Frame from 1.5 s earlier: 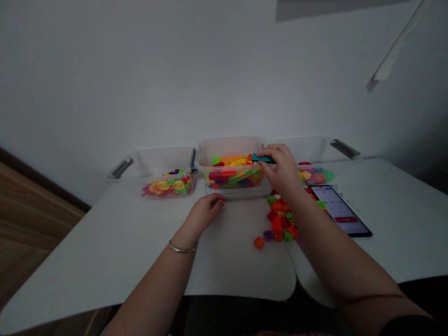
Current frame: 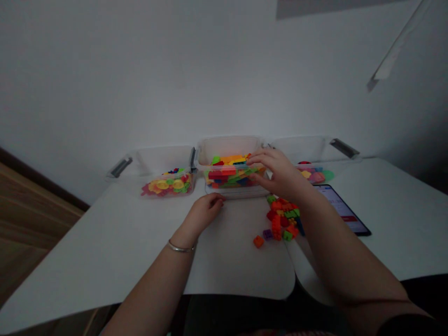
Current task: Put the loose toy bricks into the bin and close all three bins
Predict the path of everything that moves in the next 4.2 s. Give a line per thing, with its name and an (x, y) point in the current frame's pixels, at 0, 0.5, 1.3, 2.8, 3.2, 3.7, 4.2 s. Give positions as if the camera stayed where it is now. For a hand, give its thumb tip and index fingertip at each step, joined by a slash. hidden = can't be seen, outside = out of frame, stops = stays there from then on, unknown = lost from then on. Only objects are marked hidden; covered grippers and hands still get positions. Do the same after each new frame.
small orange brick: (258, 242) (258, 242) (257, 237) hidden hidden (229, 212) (228, 211)
small purple brick: (267, 234) (267, 234) (267, 234) (258, 229) (248, 221) (234, 209) (233, 206)
left hand: (221, 201)/(225, 201) (227, 205)/(231, 204) (259, 243)/(264, 237) (251, 234)/(263, 229) (246, 224)/(251, 222) (233, 213)/(236, 208) (234, 214)/(236, 209)
right hand: (251, 175)/(245, 165) (258, 205)/(250, 202) (262, 204)/(251, 201) (254, 163)/(248, 162) (260, 164)/(253, 156) (240, 199)/(236, 200) (235, 209)/(234, 209)

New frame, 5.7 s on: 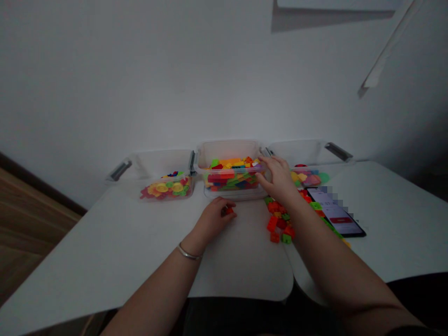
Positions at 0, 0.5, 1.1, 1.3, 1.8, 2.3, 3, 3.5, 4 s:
small orange brick: (230, 211) (230, 201) (229, 200) (242, 184) (262, 168) (263, 164) hidden hidden hidden
bunch of small orange, red and green bricks: (279, 229) (279, 229) (279, 229) (279, 229) (279, 229) (279, 229) (271, 229) (269, 223) (263, 226)
left hand: (232, 214)/(234, 207) (233, 205)/(228, 197) (231, 204)/(231, 195) (228, 202)/(228, 190) (231, 208)/(236, 205) (231, 210)/(236, 209) (231, 216)/(237, 215) (234, 222)/(240, 221) (233, 223)/(241, 222)
right hand: (258, 173)/(257, 158) (236, 192)/(237, 184) (229, 198)/(232, 198) (243, 183)/(243, 182) (262, 173)/(257, 163) (266, 173)/(261, 162) (259, 222)/(265, 201) (262, 218)/(265, 204) (257, 224)/(255, 211)

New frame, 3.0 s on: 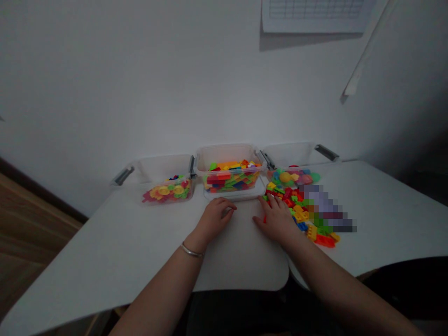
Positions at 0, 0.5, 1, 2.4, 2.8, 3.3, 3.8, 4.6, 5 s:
bunch of small orange, red and green bricks: (265, 219) (264, 214) (259, 218) (243, 218) (248, 214) (240, 216) (229, 213) (240, 215) (239, 213)
left hand: (231, 211)/(236, 210) (233, 216)/(239, 215) (233, 217)/(240, 216) (229, 208)/(235, 204) (248, 232)/(258, 222) (240, 222)/(244, 216) (231, 212)/(235, 209) (240, 219)/(244, 211) (237, 217)/(241, 209)
right hand: (255, 216)/(260, 197) (258, 212)/(260, 199) (254, 217)/(252, 206) (261, 204)/(256, 195) (262, 207)/(259, 201) (255, 206)/(252, 207) (238, 210)/(232, 205) (260, 203)/(264, 192) (261, 203)/(266, 193)

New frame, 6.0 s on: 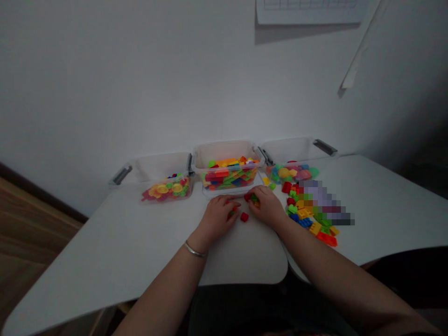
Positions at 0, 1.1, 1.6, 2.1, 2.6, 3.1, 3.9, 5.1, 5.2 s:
handful of small green, red and yellow bricks: (252, 199) (247, 212) (247, 212) (247, 212) (247, 212) (247, 212) (247, 212) (247, 212) hidden
handful of small yellow and green bricks: (270, 184) hidden (264, 190) (260, 197) (251, 197) (244, 206) (244, 206) (244, 206) hidden
handful of dark red bricks: (287, 189) (287, 189) (287, 189) (287, 189) (287, 189) (287, 189) (274, 190) (259, 191) (249, 196)
left hand: (237, 213)/(240, 205) (243, 219)/(246, 209) (234, 210)/(237, 206) (232, 209)/(234, 206) (233, 206)/(235, 198) (234, 205)/(234, 193) (234, 205)/(235, 194) stops
right hand: (251, 202)/(248, 197) (260, 194)/(262, 183) (260, 196)/(265, 184) (260, 200)/(260, 194) (248, 196)/(245, 196) (253, 193)/(254, 183) (267, 197)/(271, 189) (253, 193)/(252, 189) (244, 198)/(242, 193)

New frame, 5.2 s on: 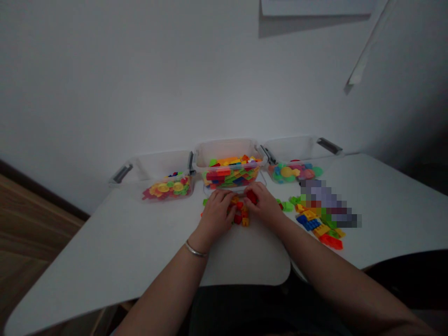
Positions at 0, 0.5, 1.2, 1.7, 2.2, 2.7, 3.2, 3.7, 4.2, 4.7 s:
handful of dark red bricks: (252, 197) (241, 200) stops
handful of small green, red and blue bricks: (288, 204) (288, 204) (275, 202) (267, 194) (254, 192) (252, 204) (256, 207) stops
long yellow brick: (311, 214) (311, 214) (311, 214) (311, 214) (311, 214) (311, 214) (311, 214) (297, 207) (283, 200) (284, 200)
wide blue brick: (311, 224) (311, 224) (311, 224) (311, 224) (311, 224) (311, 224) (311, 224) (299, 219) (286, 214) (289, 213)
long green brick: hidden hidden hidden hidden (329, 220) (329, 220) (329, 220) (318, 214) (309, 208) (301, 203)
long bright orange brick: (332, 242) (332, 242) (332, 242) (332, 242) (332, 242) (332, 242) (332, 242) (320, 233) (310, 226) (302, 220)
wide amber brick: (321, 231) (321, 231) (321, 231) (321, 231) (321, 231) (321, 231) (321, 231) (312, 224) (304, 218) (297, 213)
left hand: (233, 205)/(238, 196) (232, 201)/(236, 194) (244, 214)/(247, 201) (241, 214)/(246, 202) (240, 213)/(245, 200) stops
right hand: (246, 198)/(244, 193) (239, 203)/(236, 195) (269, 201)/(277, 191) (265, 194)/(266, 192) (247, 190)/(248, 191) (251, 189)/(248, 189) (261, 198)/(262, 184) (290, 215)/(302, 200) (287, 205)/(293, 190) (291, 218)/(303, 201)

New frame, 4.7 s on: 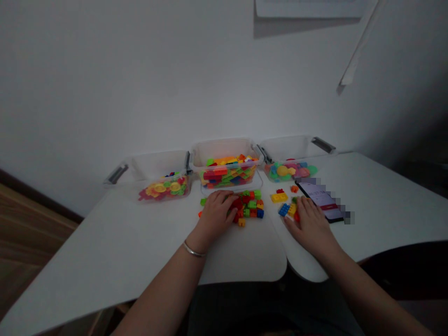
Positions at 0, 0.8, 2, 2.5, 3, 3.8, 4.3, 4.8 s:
long yellow brick: (279, 198) (275, 196) (266, 185) (276, 168) (240, 158) stops
wide blue brick: (284, 210) (275, 206) (264, 203) stops
long green brick: (295, 201) (283, 192) hidden (267, 195) (267, 195) (256, 195) (250, 194) (249, 183)
long bright orange brick: (297, 217) hidden (278, 211) (278, 211) (278, 211) hidden hidden hidden
wide amber brick: (292, 210) (281, 209) (270, 212) stops
right hand: (286, 215)/(297, 198) (277, 194)/(279, 183) (266, 189)/(266, 181) (275, 174)/(274, 167) (240, 161)/(236, 160) (249, 185)/(240, 185) (250, 193)/(239, 190) (249, 186)/(244, 181)

